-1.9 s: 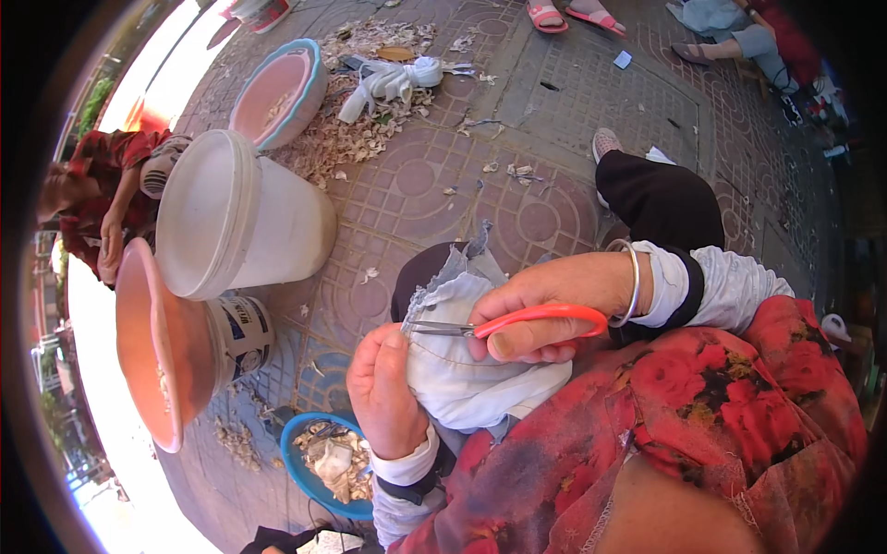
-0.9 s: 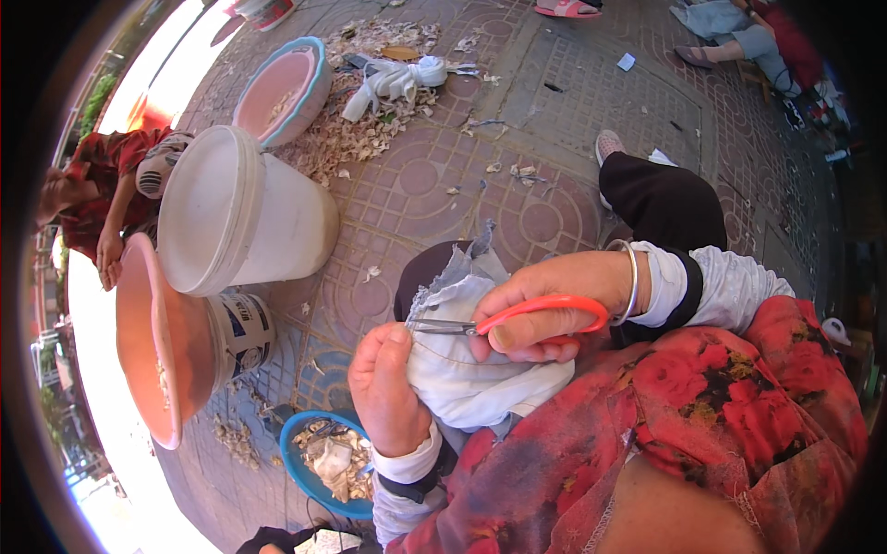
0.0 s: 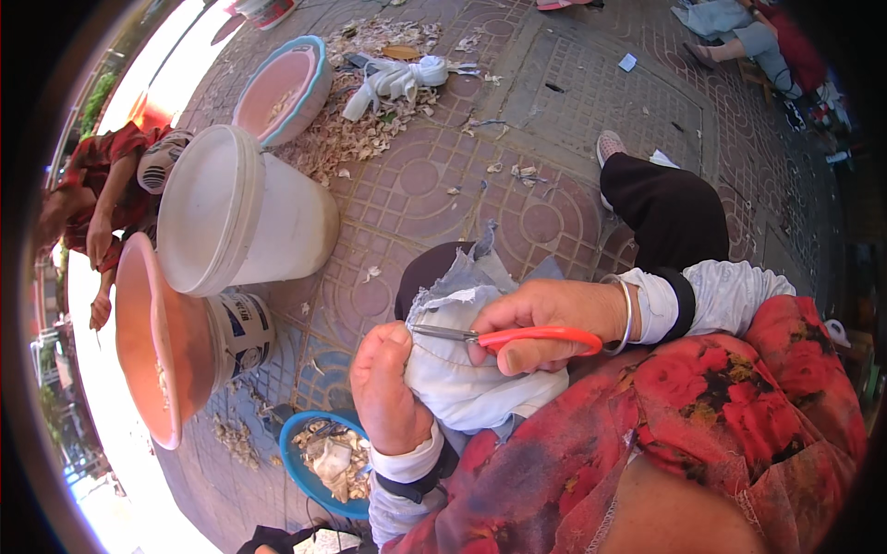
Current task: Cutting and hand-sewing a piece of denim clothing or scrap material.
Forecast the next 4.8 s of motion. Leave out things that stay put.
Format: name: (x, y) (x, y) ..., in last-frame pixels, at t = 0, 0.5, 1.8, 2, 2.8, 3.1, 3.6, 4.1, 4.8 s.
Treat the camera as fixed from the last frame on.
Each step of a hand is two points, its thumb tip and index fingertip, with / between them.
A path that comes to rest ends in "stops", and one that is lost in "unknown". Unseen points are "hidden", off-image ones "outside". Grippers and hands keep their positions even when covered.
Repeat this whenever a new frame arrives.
red-handled scissors: (506, 337) (523, 312) (518, 308) stops
left hand: (394, 332)/(409, 329) (399, 309)/(413, 303) (399, 305)/(412, 304) (400, 300)/(415, 301) (397, 301)/(411, 302) stops
right hand: (495, 360)/(489, 365) (515, 338)/(514, 353) (508, 332)/(509, 349) stops

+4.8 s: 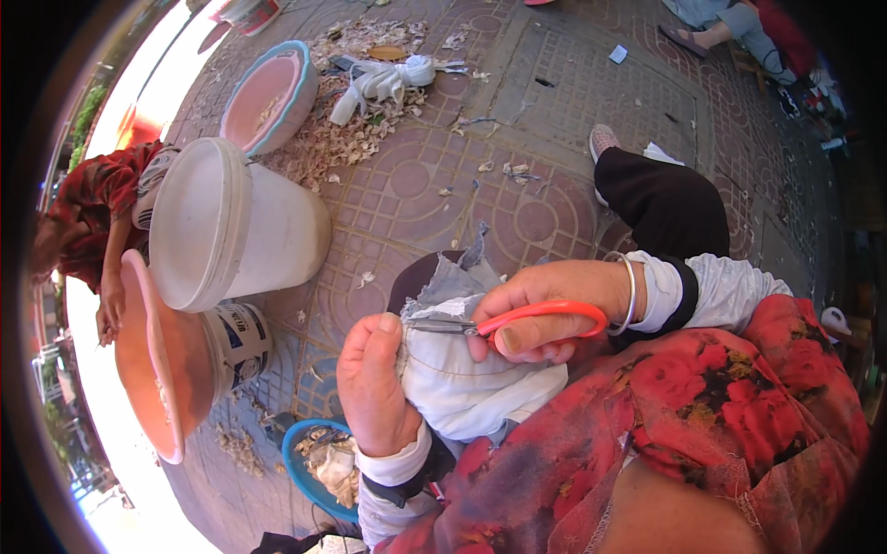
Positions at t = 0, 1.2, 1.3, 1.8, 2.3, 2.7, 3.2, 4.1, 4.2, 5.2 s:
red-handled scissors: (506, 320) (481, 232) (477, 270) (549, 395) (552, 403) stops
denim piece with zipper and white lining: (464, 356) (491, 352) (499, 359) (479, 366) (477, 367) (471, 371) (467, 381) (474, 378) (474, 378) (479, 372)
left hand: (384, 318)/(396, 321) (432, 348)/(419, 331) (449, 362)/(434, 347) (421, 426)/(414, 425) (419, 424)/(415, 429) (431, 437)/(414, 444) (437, 470)/(422, 476) (392, 483)/(409, 482) (393, 479)/(408, 478) (459, 430)/(437, 414)
right hand: (494, 346)/(504, 363) (471, 288)/(445, 207) (477, 305)/(439, 232) (557, 398)/(534, 399) stops

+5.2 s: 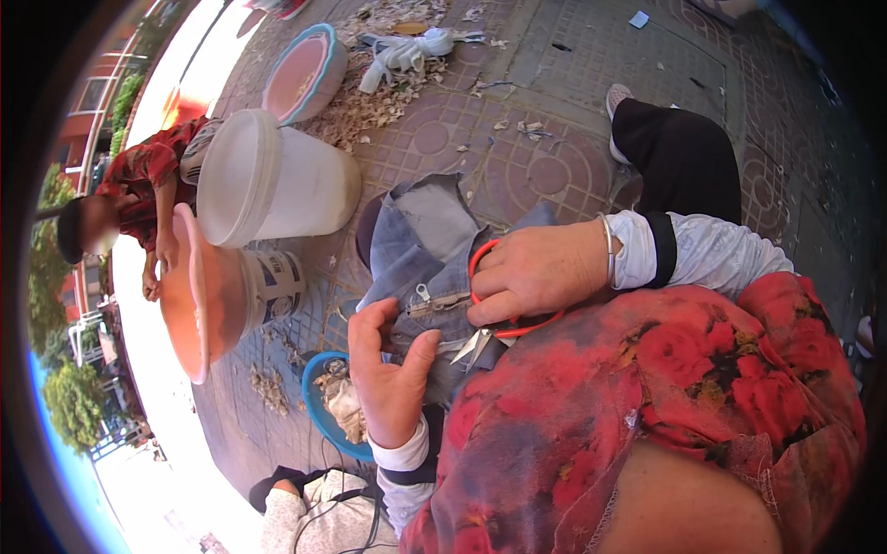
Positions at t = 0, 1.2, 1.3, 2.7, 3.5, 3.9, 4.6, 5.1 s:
red-handled scissors: (496, 320) (501, 336) (508, 331) (547, 367) (443, 219) (459, 236) (453, 252) (461, 249)
denim piece with zipper and white lining: (425, 277) (526, 385) (528, 382) (453, 338) (444, 286) (435, 283) (470, 314) (479, 311)
left hand: (405, 330)/(385, 310) (468, 427)/(459, 435) (467, 422)/(460, 431) (347, 305)/(339, 276) (368, 307)/(364, 281) (352, 325)/(345, 299) (451, 362)/(442, 350) (442, 343)/(431, 329)
right hand: (511, 319)/(488, 315) (507, 375)/(452, 341) (510, 374)/(454, 338) (544, 406)/(500, 377) (422, 252)/(406, 228) (441, 267)/(420, 234) (458, 268)/(430, 237) (464, 263)/(441, 232)

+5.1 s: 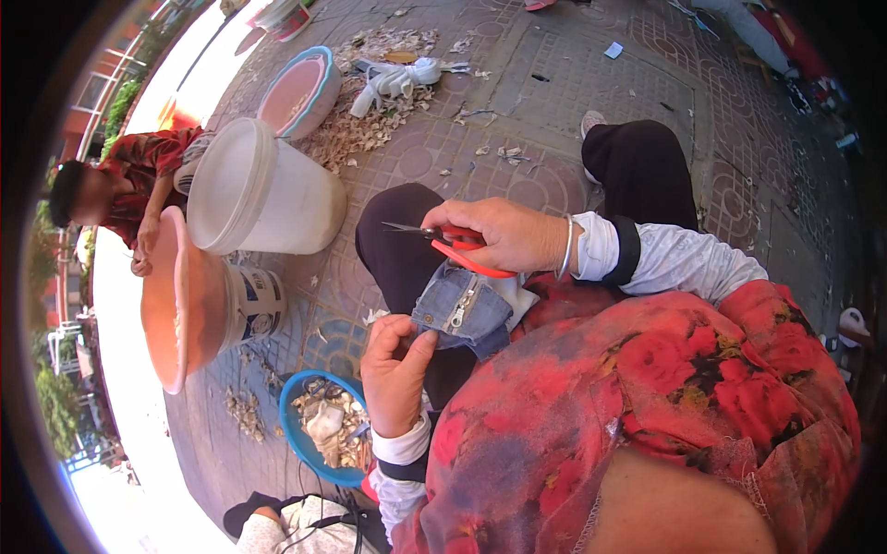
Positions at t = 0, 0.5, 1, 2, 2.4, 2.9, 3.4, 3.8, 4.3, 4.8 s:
red-handled scissors: (450, 245) (450, 288) (482, 251) (630, 383) (627, 333) (601, 411) (491, 333) (482, 275) (519, 252) (436, 263)
denim piece with zipper and white lining: (467, 305) (471, 306) (485, 313) (595, 434) (587, 416) (523, 440) (483, 422) (489, 352) (458, 306) (462, 336)
left hand: (430, 338)/(419, 324) (425, 306)/(423, 285) (428, 264)/(437, 247) (563, 405)/(572, 366) (553, 401)/(567, 367) (474, 407)/(478, 373) (437, 419)/(435, 387) (446, 330)/(439, 294) (416, 292)/(380, 259) (414, 318)/(389, 284)
right hand: (453, 258)/(431, 229) (460, 327)/(427, 269) (491, 291)/(438, 242) (616, 438)/(575, 344) (637, 411)/(545, 291) (584, 466)/(531, 372) (491, 372)/(433, 300) (480, 315)/(449, 259) (508, 304)/(475, 245) (431, 294)/(398, 249)

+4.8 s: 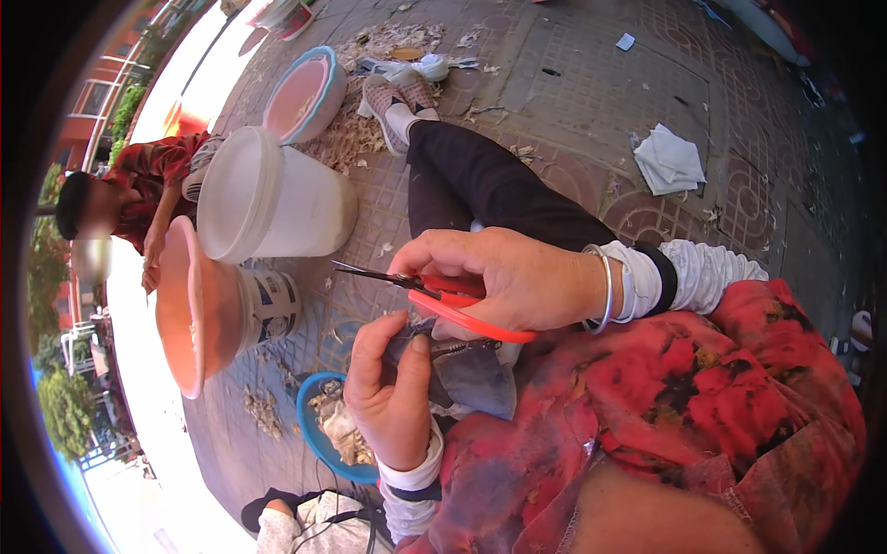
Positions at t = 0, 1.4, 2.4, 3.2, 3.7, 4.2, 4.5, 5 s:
red-handled scissors: (441, 298) (446, 313) (599, 201) (618, 228) (621, 229) (629, 231) stops
denim piece with zipper and white lining: (468, 367) (461, 367) (479, 302) (477, 300) (471, 306) (451, 344) (459, 344) (463, 322)
left hand: (422, 346)/(395, 315) (395, 383)/(384, 377) (423, 299)/(424, 284) (420, 302)/(414, 282) (426, 312)/(422, 293) (422, 313)/(424, 295) (429, 315)/(431, 299) (445, 310)/(448, 298)
right hand: (436, 330)/(403, 283) (448, 324)/(421, 289) (590, 202)/(595, 199) (620, 244)/(616, 237) (570, 196)/(540, 183) (443, 310)/(414, 297) (442, 314)/(441, 304) (476, 323)/(481, 307)

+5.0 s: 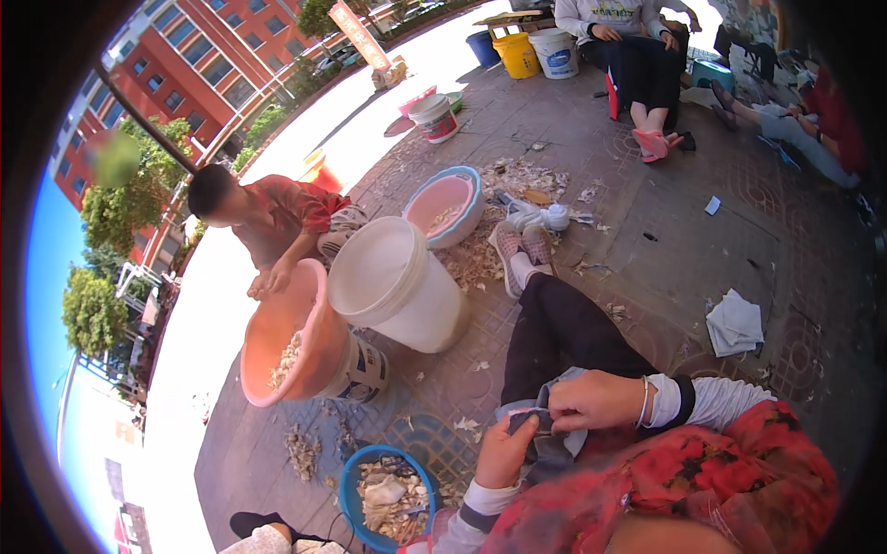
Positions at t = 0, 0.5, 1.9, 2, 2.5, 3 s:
left hand: (534, 418)/(539, 410) (543, 419)/(551, 413) (511, 423)/(510, 408) (513, 424)/(512, 410) (511, 424)/(511, 409) (520, 425)/(516, 411)
right hand: (557, 431)/(563, 421) (569, 430)/(576, 422) (540, 416)/(543, 409) (541, 418)/(545, 411) (563, 368)/(565, 362) (545, 412)/(546, 407)

